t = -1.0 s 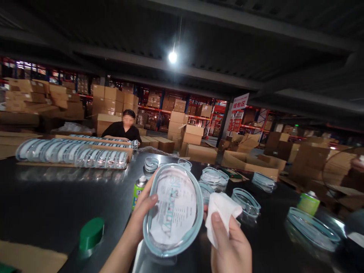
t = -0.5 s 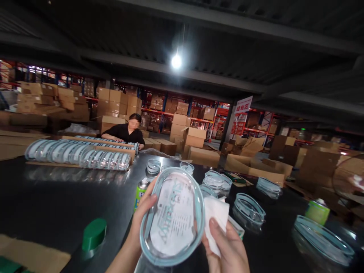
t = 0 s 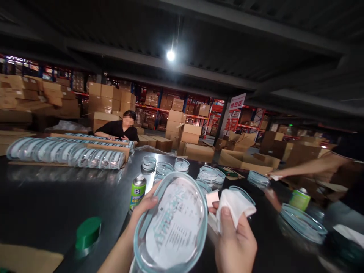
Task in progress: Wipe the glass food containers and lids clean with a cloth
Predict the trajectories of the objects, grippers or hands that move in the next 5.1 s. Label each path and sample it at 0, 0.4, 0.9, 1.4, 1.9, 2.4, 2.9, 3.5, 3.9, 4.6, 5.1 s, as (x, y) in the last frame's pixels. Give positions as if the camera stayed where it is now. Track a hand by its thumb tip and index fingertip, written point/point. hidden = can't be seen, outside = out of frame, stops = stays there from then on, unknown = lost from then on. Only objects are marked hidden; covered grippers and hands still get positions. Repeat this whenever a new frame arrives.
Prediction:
clear oval Sbeauty container with teal rim: (171, 224) (175, 236) (173, 246) (177, 223) (175, 213) (176, 216) (177, 208) (187, 202) (189, 204) (193, 214) (187, 204)
white wiping cloth: (234, 206) (229, 207) (227, 205) (236, 205) (221, 209) (221, 214) (215, 210) (219, 212) (222, 213) (207, 213) (196, 212)
left hand: (157, 195)/(165, 178) (165, 202)/(177, 188) (165, 215)/(176, 198) (164, 198)/(170, 182) (157, 193)/(159, 174) (159, 191)/(161, 176) (157, 186)/(155, 177) (193, 232)/(169, 181) (188, 231)/(174, 185) (172, 234)/(179, 189) (172, 232)/(179, 184)
right hand: (221, 207)/(219, 200) (211, 214)/(213, 203) (210, 210)/(213, 209) (216, 203)/(220, 196) (210, 207)/(209, 197) (216, 212)/(214, 198) (204, 209)/(206, 198) unknown

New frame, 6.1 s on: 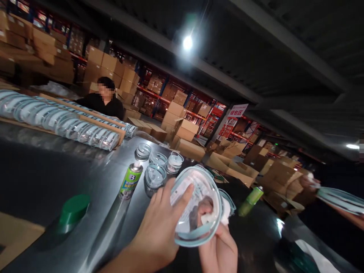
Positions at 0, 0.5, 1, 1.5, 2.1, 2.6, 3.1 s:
clear oval Sbeauty container with teal rim: (196, 206) (195, 210) (194, 212) (197, 215) (186, 203) (189, 212) (192, 221)
white wiping cloth: (218, 213) (215, 210) (219, 213) (223, 215) (229, 213) (230, 217) (237, 225)
left hand: (170, 230)/(191, 187) (166, 233)/(188, 187) (169, 237)/(189, 189) (169, 239)/(193, 194) (174, 221)/(181, 182) (180, 234)/(197, 200) (176, 242)/(198, 217)
right hand: (213, 218)/(215, 203) (208, 212)/(210, 203) unknown

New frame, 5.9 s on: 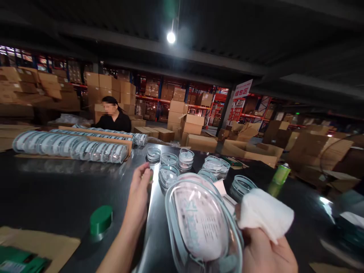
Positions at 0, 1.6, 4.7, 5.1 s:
clear oval Sbeauty container with teal rim: (204, 225) (194, 206) (202, 217) (199, 215)
white wiping cloth: (265, 213) hidden (260, 199) (247, 194)
left hand: (153, 168)/(153, 164) (192, 213)/(203, 187) (181, 186)/(203, 196) (182, 190)/(196, 197)

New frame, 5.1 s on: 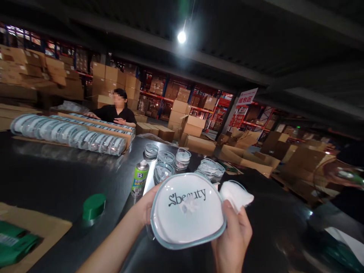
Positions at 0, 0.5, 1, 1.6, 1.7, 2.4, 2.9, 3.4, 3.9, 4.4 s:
clear oval Sbeauty container with teal rim: (188, 211) (194, 207) (200, 205) (209, 207) (209, 207) (208, 203) (200, 205) (180, 202) (180, 211) (182, 213)
white wiping cloth: (235, 196) (238, 195) (250, 200) (268, 215) (270, 216) (254, 205) (256, 209) (249, 223) (211, 218) (210, 219)
left hand: (175, 186)/(187, 194) (171, 176)/(185, 183) (173, 182)/(183, 172) (174, 205)/(183, 172) (177, 202)/(183, 172) (177, 209)/(184, 172) (176, 193)/(179, 172) (173, 180)/(177, 172) (179, 191)/(183, 179) (183, 195)/(187, 183)
right hand: (224, 197)/(226, 190) (225, 196)/(229, 192) (232, 202)/(242, 197) (248, 213)/(260, 211) (249, 215)/(262, 212) (239, 204)/(246, 201) (238, 207)/(245, 203) (225, 216)/(234, 210) (195, 217)/(199, 218) (194, 216)/(199, 219)

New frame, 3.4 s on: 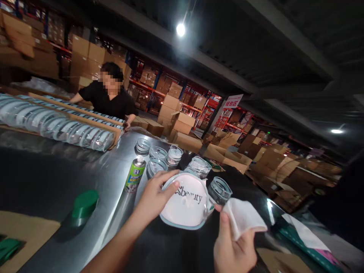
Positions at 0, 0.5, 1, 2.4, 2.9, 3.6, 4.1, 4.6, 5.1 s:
clear oval Sbeauty container with teal rim: (184, 200) (184, 208) (185, 210) (188, 214) (187, 217) (170, 194) (171, 194) (179, 194) (183, 194)
white wiping cloth: (243, 217) (210, 213) (209, 214) (209, 215) (208, 217) (235, 260) outside (254, 268) (227, 233)
left hand: (178, 180)/(180, 172) (184, 190)/(185, 178) (187, 193)/(188, 181) (190, 198)/(193, 189) (189, 199)/(192, 191) (172, 180)/(170, 170) (170, 178)/(169, 170) (174, 176)/(174, 170) (171, 173)/(173, 167)
right hand: (224, 212)/(230, 206) (196, 213)/(199, 213) (195, 212)/(198, 214) (195, 218)/(199, 213) (196, 220)/(199, 211) unknown

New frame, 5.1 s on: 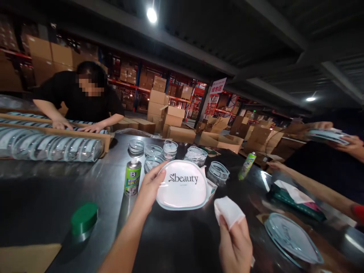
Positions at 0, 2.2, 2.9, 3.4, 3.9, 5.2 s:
clear oval Sbeauty container with teal rim: (182, 185) (177, 211) stops
white wiping cloth: (229, 211) (205, 216) (210, 218) (213, 220) hidden (206, 221)
green spray can: (132, 178) (132, 178) (132, 178) (132, 187) (146, 188) (151, 199)
right hand: (221, 219)/(218, 209) (205, 219)/(200, 217) unknown

